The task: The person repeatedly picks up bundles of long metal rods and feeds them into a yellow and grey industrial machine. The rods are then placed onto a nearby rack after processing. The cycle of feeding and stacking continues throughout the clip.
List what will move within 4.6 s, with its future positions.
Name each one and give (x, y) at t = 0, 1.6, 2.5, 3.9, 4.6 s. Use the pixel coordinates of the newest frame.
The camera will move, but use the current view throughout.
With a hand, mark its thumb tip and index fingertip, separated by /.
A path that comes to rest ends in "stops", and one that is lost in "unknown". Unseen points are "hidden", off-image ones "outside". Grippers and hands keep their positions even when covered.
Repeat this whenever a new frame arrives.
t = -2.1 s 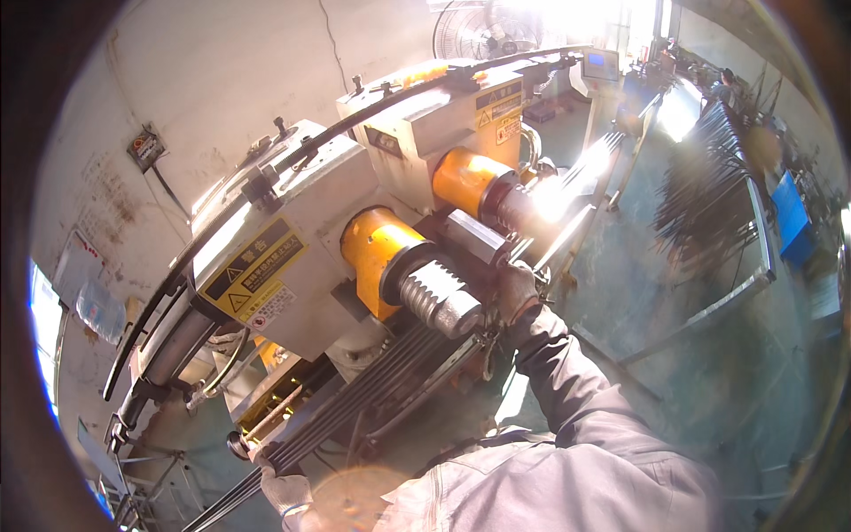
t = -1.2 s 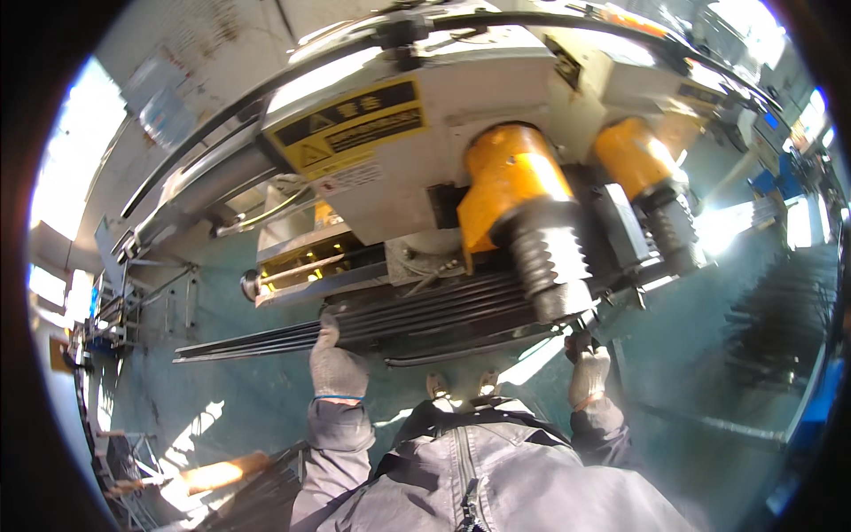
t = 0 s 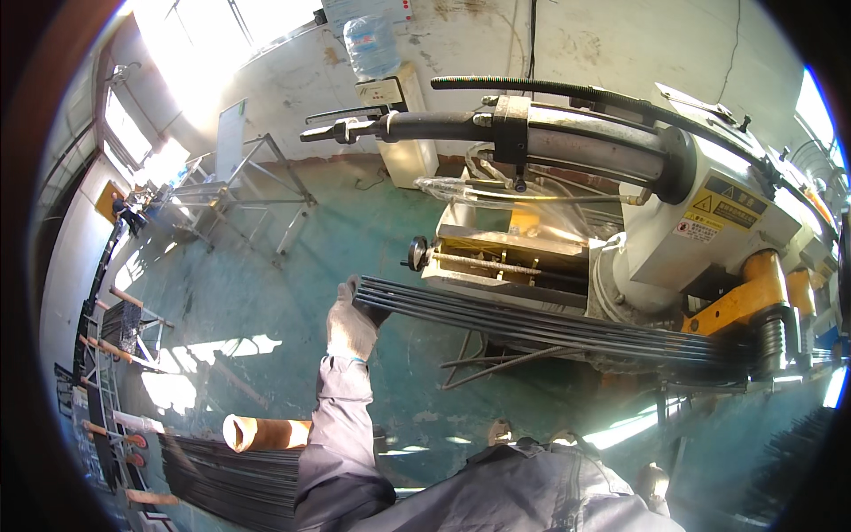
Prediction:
bundle of long dark metal rods: (785, 362) (760, 367) (764, 351) (778, 372) (790, 368)
left hand: (340, 285)/(360, 274) (564, 356)/(574, 344) (613, 323)/(616, 322) unknown
right hand: (647, 463)/(642, 471) (694, 424)/(689, 429) (736, 342)/(734, 338) (761, 350)/(764, 336) (779, 338)/(775, 334)

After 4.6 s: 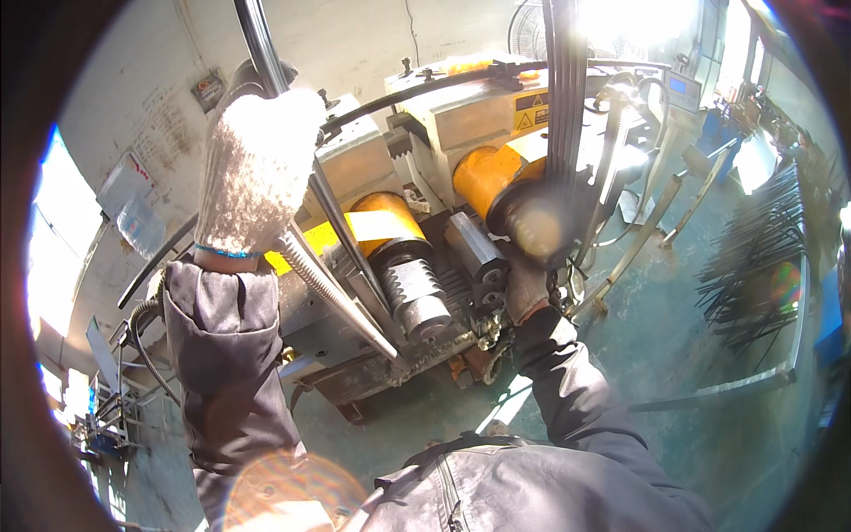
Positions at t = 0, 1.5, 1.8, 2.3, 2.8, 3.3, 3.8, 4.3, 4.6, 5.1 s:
bundle of long dark metal rods: (481, 293) (480, 292) (477, 289) (488, 297) (686, 429) (785, 375) hidden hidden hidden hidden
left hand: (293, 129)/(305, 107) (252, 141)/(253, 130) (249, 135)/(256, 137) (238, 146)/(241, 144) (317, 472)/(325, 448) (586, 469)/(590, 463) (586, 504)/(580, 498) outside unknown
right hand: (500, 248)/(495, 247) (492, 263)/(489, 256) (491, 272)/(484, 263) (491, 267)/(482, 262) (686, 392)/(686, 389) (800, 345)/(800, 344) (715, 374)/(713, 366) (557, 475)/(553, 464) (441, 514)/(436, 501) outside

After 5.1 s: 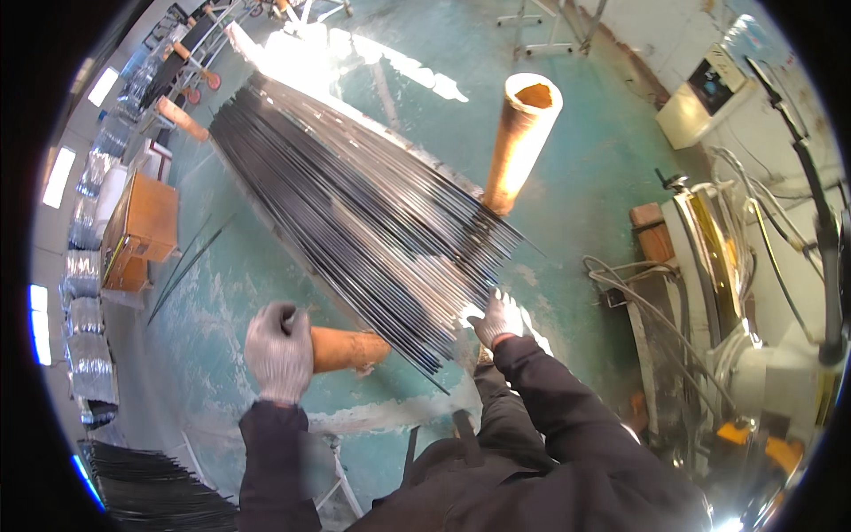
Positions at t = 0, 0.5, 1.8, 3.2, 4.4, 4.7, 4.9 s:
bundle of long dark metal rods: hidden (345, 196) (427, 332) (733, 517) (725, 502) (718, 499) (728, 506)
left hand: (297, 315)/(290, 313) (281, 338)/(279, 331) (437, 314)/(456, 320) (780, 324)/(778, 331) (771, 368)/(769, 375) (766, 333)/(764, 336) (767, 380)/(765, 380)
right hand: (470, 317)/(495, 287) (440, 295)/(453, 288) (587, 526)/(600, 530) outside/(723, 530) (720, 524)/(720, 512) (692, 527)/(689, 519) (690, 511)/(688, 506)

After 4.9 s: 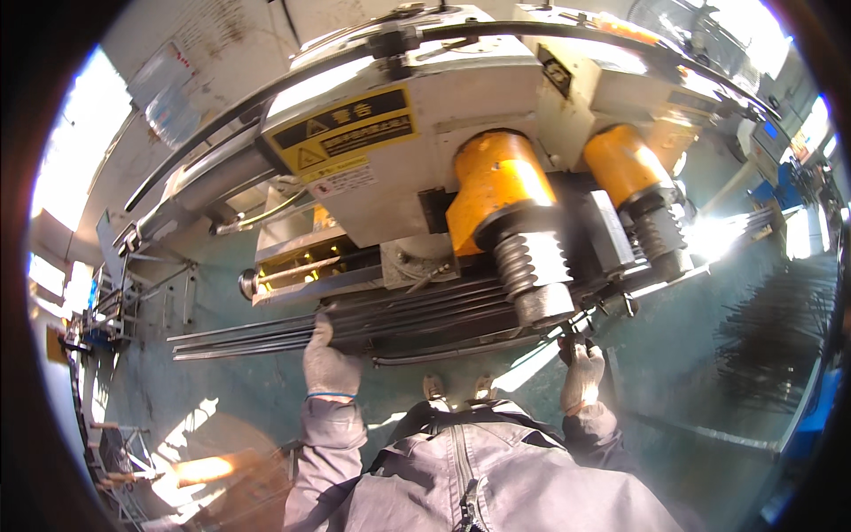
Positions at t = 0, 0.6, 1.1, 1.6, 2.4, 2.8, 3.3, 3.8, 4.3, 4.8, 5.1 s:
bundle of long dark metal rods: (585, 283) (586, 284) (531, 301) (618, 277) (604, 279) (579, 279) (576, 277) (582, 282) (603, 290) stops
left hand: (319, 317)/(332, 303) (193, 340)/(203, 331) (169, 347)/(182, 334) (173, 361)/(180, 346) (342, 358)/(342, 344) (299, 335)/(306, 328) (247, 332)/(265, 313) (154, 240)/(165, 221) (323, 3)/outside (453, 39)/(515, 6) (490, 17)/(496, 10)
right hand: (578, 339)/(570, 340) (540, 393)/(541, 396) (525, 411)/(529, 414) (496, 385)/(500, 387) (566, 344)/(560, 348) (624, 296)/(613, 285) (626, 262)/(602, 264) (614, 244)/(606, 239) (609, 241)/(603, 236) (608, 239)/(597, 234) (608, 240)/(597, 233)

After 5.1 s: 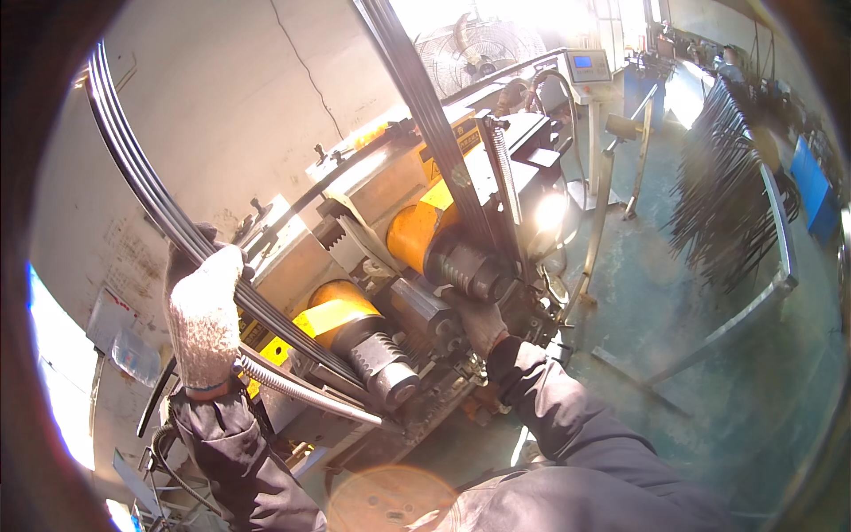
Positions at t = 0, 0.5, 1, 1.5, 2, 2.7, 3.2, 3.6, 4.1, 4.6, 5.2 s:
bundle of long dark metal rods: (432, 346) (434, 343) (436, 343) (432, 343) (434, 344) (439, 346) (677, 387) (802, 305) hidden hidden hidden
left hand: (231, 269)/(237, 255) (227, 287)/(233, 255) (227, 266)/(227, 247) (198, 262)/(191, 245) (187, 275)/(189, 266) (176, 292)/(179, 283) outside/(340, 526) (582, 479)/(584, 468) (630, 467)/(620, 462) outside unknown
right hand: (448, 299)/(443, 299) (449, 300)/(440, 297) (445, 297)/(440, 293) (450, 312)/(445, 305) (447, 315)/(448, 309) (445, 321)/(437, 307) (670, 348)/(670, 343) (798, 271)/(800, 264) (763, 203)/(765, 202) (623, 461)/(619, 448) outside

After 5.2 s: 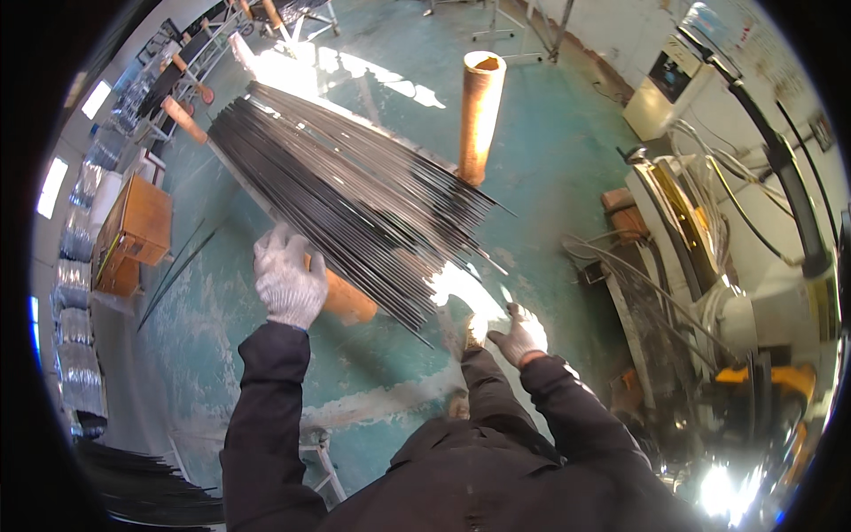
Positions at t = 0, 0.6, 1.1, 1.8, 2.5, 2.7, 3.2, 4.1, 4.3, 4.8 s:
bundle of long dark metal rods: hidden hidden (338, 185) (370, 207) (504, 353) (597, 401) (728, 430) (751, 439) stops
left hand: (309, 252)/(301, 247) (276, 237)/(278, 236) (278, 238)/(280, 234) (378, 241)/(372, 239) (465, 286)/(471, 292) (478, 210)/(491, 214) (742, 244)/(740, 250) (744, 260)/(742, 272) (732, 222)/(734, 232) (741, 275)/(741, 282)
right hand: (493, 333)/(512, 307) (412, 270)/(432, 243) (419, 261)/(433, 258) (464, 305)/(482, 310) (636, 474)/(640, 471) (684, 506)/(686, 502) (710, 485)/(712, 479) (749, 442)/(752, 449) (738, 444)/(745, 450) (752, 442)/(744, 445)

